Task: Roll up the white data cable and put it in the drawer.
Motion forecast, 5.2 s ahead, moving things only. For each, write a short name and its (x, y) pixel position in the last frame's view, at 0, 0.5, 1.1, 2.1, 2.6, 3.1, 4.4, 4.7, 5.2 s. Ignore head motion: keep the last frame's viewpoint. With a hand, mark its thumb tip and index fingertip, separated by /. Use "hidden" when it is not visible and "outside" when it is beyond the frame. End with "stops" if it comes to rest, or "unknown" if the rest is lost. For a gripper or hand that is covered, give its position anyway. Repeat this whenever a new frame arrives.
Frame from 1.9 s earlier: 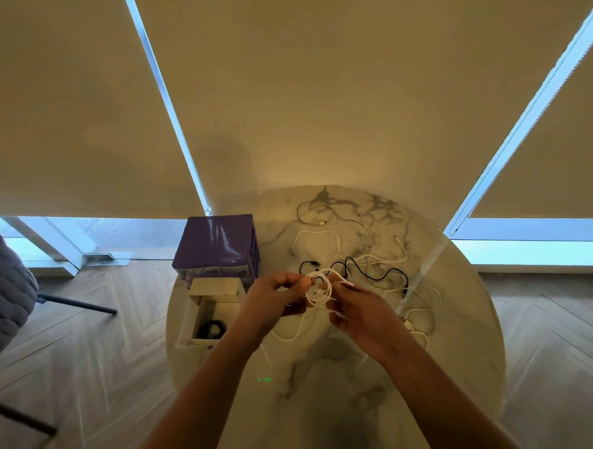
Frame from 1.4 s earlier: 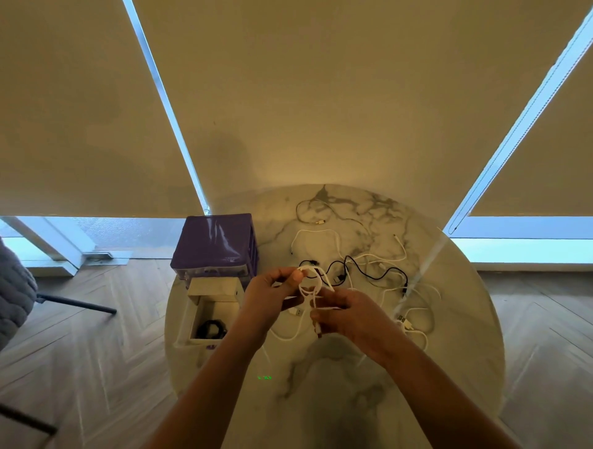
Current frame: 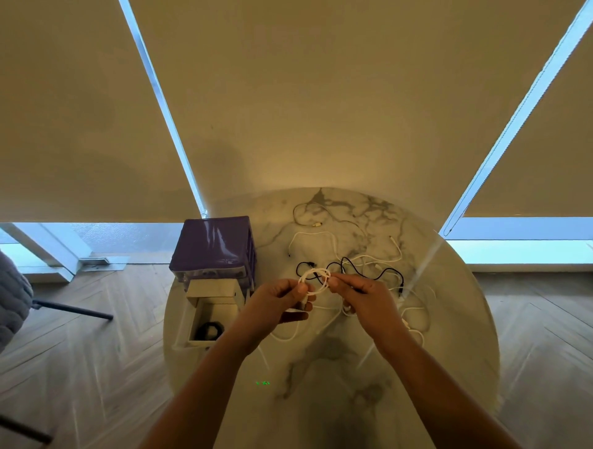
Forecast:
white data cable: (315, 280) (312, 288) (309, 290) (317, 285) (299, 280) (306, 278) (308, 284) (309, 289) (314, 288)
left hand: (305, 284)/(315, 290) (311, 271)/(312, 292) (299, 268)/(305, 284) (303, 270)/(309, 283) (285, 256)/(297, 274) (292, 265)/(305, 279) (309, 264)/(314, 278) (308, 273)/(311, 285) (308, 273)/(312, 276)
right hand: (331, 280)/(327, 271) (318, 287)/(315, 278) (334, 286)/(326, 283) (313, 298)/(311, 277) (316, 327)/(313, 309) (311, 291)/(312, 291) (321, 272)/(318, 263) (326, 276)/(321, 273) (324, 275)/(315, 270)

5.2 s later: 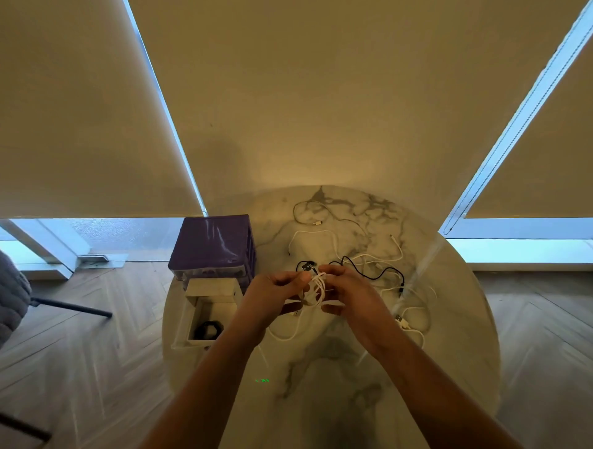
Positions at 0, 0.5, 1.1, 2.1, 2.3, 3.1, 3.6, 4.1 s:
white data cable: (315, 288) (309, 281) (312, 293) (298, 286) (301, 291) (301, 289) (298, 284) (290, 295)
left hand: (309, 273)/(313, 276) (299, 265)/(307, 265) (310, 276)/(316, 276) (296, 274)/(300, 280) (299, 277)/(303, 282) (298, 276)/(303, 272) (298, 272)/(304, 270) (291, 280)/(297, 275)
right hand: (325, 275)/(316, 270) (307, 299)/(311, 277) (312, 302)/(308, 297) (304, 302)/(303, 287) (310, 301)/(308, 287) (307, 289)/(308, 289) (306, 287)/(306, 281) (297, 293)/(286, 303)

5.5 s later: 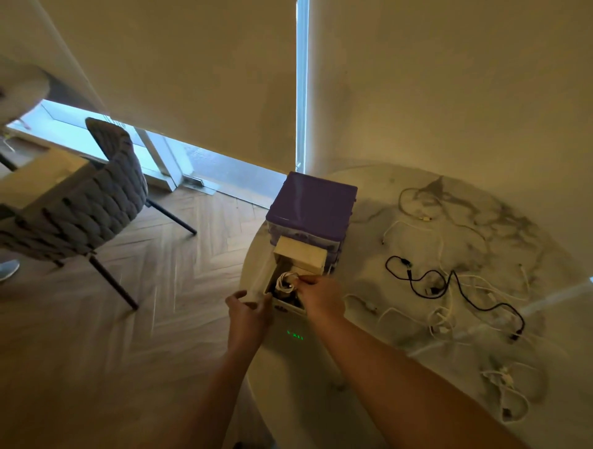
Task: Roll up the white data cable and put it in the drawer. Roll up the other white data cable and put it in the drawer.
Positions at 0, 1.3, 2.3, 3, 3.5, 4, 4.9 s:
white data cable: (287, 283) (300, 302) stops
white data cable: (398, 312) (359, 303) (424, 269) (477, 315) (509, 289) (568, 285) (441, 278)
left hand: (270, 295)/(246, 291) (340, 313)/(338, 308) (364, 243)/(360, 270) (407, 264)/(411, 285) (473, 305)/(460, 284) (502, 299)/(494, 299) (462, 237)/(455, 248)
right hand: (295, 274)/(296, 277) (367, 331)/(359, 317) (440, 314)/(434, 312) (544, 260)/(528, 241) (550, 242)/(521, 232) (530, 244)/(506, 237) (510, 302)/(494, 301)

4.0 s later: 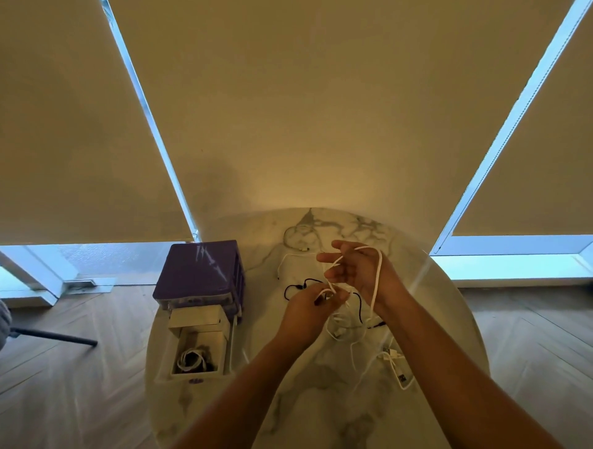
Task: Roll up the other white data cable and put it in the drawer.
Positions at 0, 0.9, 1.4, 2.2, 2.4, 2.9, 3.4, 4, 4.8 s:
white data cable: (376, 264) (313, 291) (326, 325) (314, 420) (275, 403) (251, 332) (300, 352) (322, 313) (269, 300)
left hand: (344, 290)/(343, 292) (303, 256)/(304, 265) (325, 307)/(315, 308) (253, 262)/(275, 274) (271, 261)/(293, 272) (254, 245)/(276, 246) (261, 254)/(279, 256) (268, 257)/(294, 259) (234, 238)/(251, 226)
right hand: (341, 246)/(329, 246) (364, 288)/(356, 293) (331, 306)/(319, 275) (313, 382)/(295, 386) (281, 316)/(274, 324) (251, 355)/(235, 359) (283, 291)/(277, 316) (310, 228)/(300, 233) (278, 306)/(290, 348)

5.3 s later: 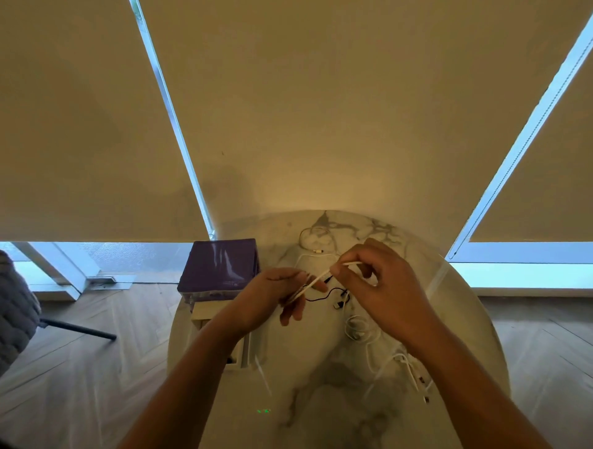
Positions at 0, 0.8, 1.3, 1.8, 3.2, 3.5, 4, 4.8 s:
white data cable: (315, 280) (288, 262) (277, 273) (323, 295) (319, 314) (320, 304) (318, 294) (317, 293)
left hand: (302, 271)/(324, 286) (271, 240)/(277, 251) (271, 240)/(292, 240) (315, 287)/(329, 308) (316, 283)/(322, 306) (318, 275)/(321, 300) (308, 267)/(309, 290) (317, 292)/(311, 278)
right hand: (333, 266)/(337, 274) (318, 297)/(306, 291) (311, 300)/(327, 331) (359, 265)/(360, 288) (322, 291)/(309, 288) (331, 283)/(322, 284) (327, 283)/(316, 289) (330, 279)/(319, 289)

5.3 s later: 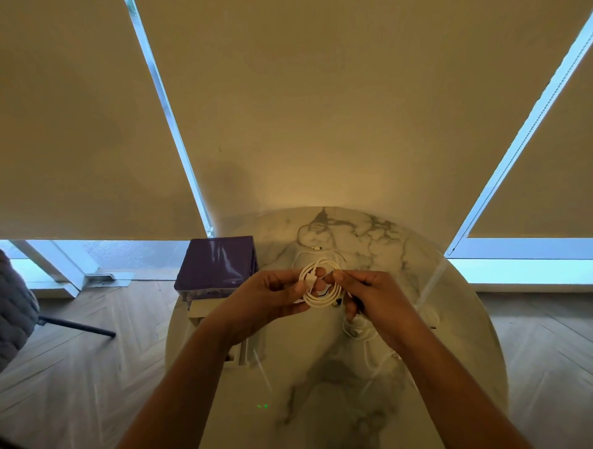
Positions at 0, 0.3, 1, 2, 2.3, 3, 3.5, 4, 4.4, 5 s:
white data cable: (322, 283) (323, 285) (306, 274) (318, 284) (320, 284) (292, 264) (309, 276) (305, 283) (312, 292) (293, 297)
left hand: (306, 287)/(321, 275) (308, 297)/(321, 284) (287, 269)/(299, 269) (300, 277)/(311, 276) (301, 276)/(310, 275) (272, 255)/(281, 254) (293, 273)/(301, 270) (287, 273)/(301, 283) (299, 291)/(308, 297) (286, 276)/(291, 279)
right hand: (334, 272)/(323, 279) (334, 275)/(323, 283) (336, 282)/(327, 274) (341, 276)/(326, 273) (338, 265)/(310, 277) (331, 341)/(333, 334) (306, 297)/(310, 294) (329, 288)/(323, 291) (335, 284)/(329, 286) (340, 301)/(341, 303)

